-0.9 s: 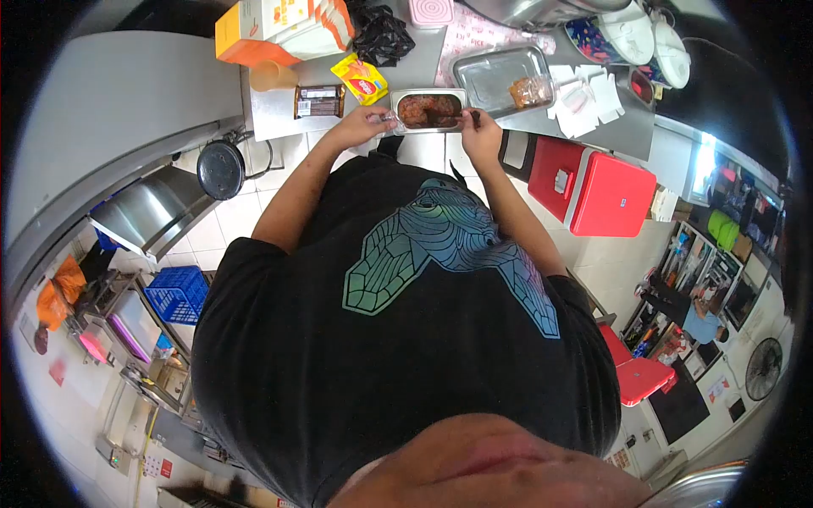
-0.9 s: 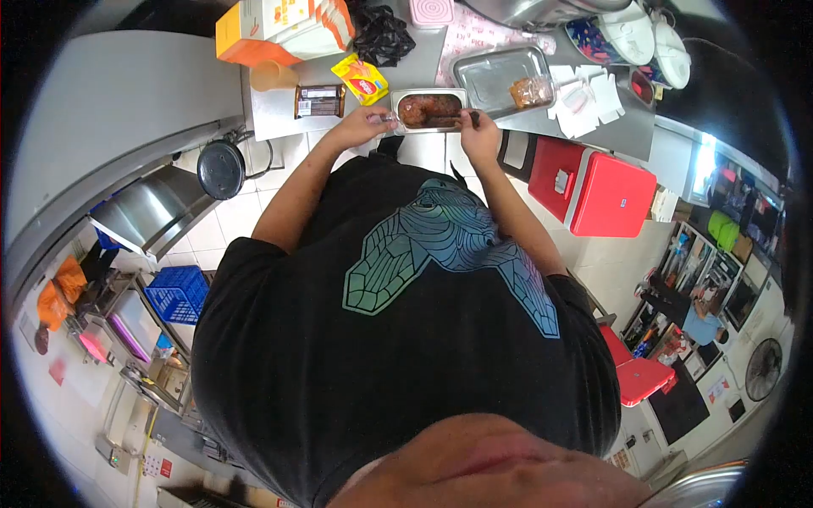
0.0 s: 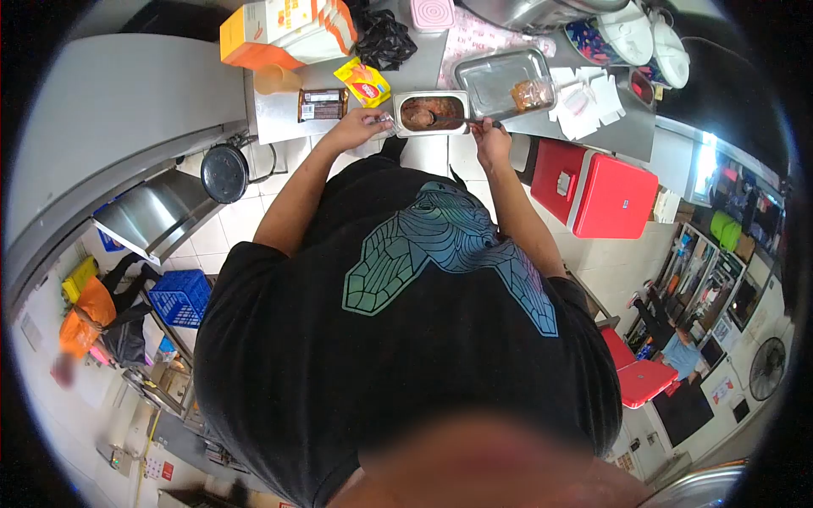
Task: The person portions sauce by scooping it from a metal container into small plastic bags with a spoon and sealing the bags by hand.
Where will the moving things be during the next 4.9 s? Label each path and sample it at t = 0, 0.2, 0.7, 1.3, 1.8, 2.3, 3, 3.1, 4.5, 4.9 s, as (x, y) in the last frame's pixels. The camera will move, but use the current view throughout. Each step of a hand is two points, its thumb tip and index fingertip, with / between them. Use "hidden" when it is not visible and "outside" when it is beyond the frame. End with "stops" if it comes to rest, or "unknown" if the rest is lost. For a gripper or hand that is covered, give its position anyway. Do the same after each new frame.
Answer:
black long-handled spoon: (459, 121) (465, 121) (473, 118) (488, 119) (490, 117) (495, 122) (508, 131) (513, 131) (551, 113) (463, 117)
small clear plastic sauce bag: (386, 119) (391, 119) (415, 113) (432, 110) (430, 108) (434, 101) (452, 89) (454, 87) (439, 114) (417, 143)
pale pink bundle of plastic bags: (370, 121) (376, 119) (393, 110) (401, 108) (399, 109) (404, 108) (411, 103) (413, 99) (400, 124) (380, 157)
left hand: (390, 125)/(386, 118) (394, 125)/(391, 120) (412, 119)/(412, 114) (426, 114)/(428, 103) (426, 110)/(431, 99) (436, 118)/(441, 98) (446, 112)/(452, 78) (449, 111)/(455, 76) (442, 136)/(445, 100) (418, 165)/(417, 132)
right hand: (486, 118)/(483, 118) (494, 119)/(492, 118) (505, 119)/(500, 119) (519, 122)/(514, 122) (521, 119)/(516, 118) (527, 131)/(526, 126) (538, 165)/(545, 161) (548, 171)/(555, 168) (615, 143)/(611, 135) (482, 131)/(483, 123)

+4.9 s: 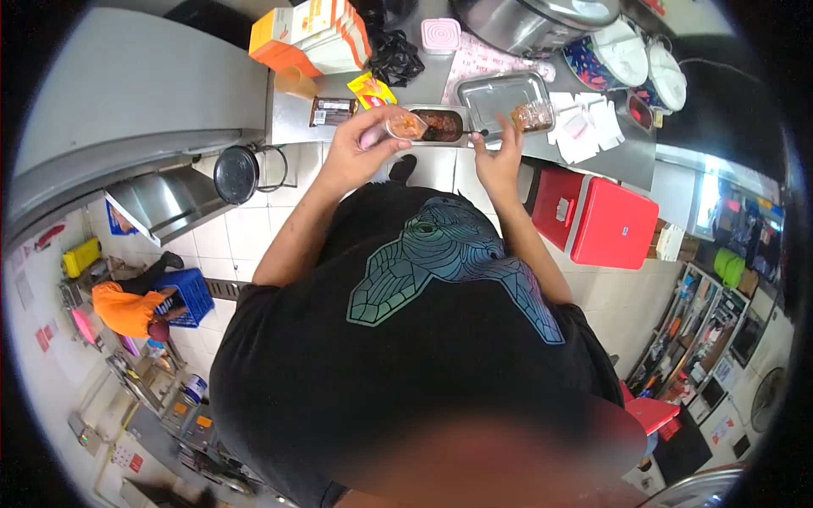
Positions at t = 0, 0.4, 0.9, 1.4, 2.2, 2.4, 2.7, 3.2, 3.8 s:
small clear plastic sauce bag: (405, 127) (487, 190) (563, 258) (586, 289) (589, 325) (595, 321) (596, 316) (603, 328) (605, 343)
pale pink bundle of plastic bags: (371, 137) (451, 184) (506, 220) (580, 251) (600, 302) (598, 302) (599, 295) (609, 308) (615, 323)
left hand: (405, 146)/(406, 117) (476, 200)/(489, 179) (504, 253)/(526, 238) (587, 272)/(583, 268) (592, 318)/(589, 312) (592, 315)/(592, 305) (593, 309)/(597, 302) (601, 322)/(603, 320) (609, 334)/(609, 334)
right hand: (475, 136)/(477, 130) (511, 200)/(497, 192) (572, 276)/(565, 271) (588, 305)/(583, 303) (590, 333)/(586, 331) (594, 332)/(587, 337) (599, 326)/(593, 334) (604, 337)/(601, 337) (603, 350)/(605, 347)

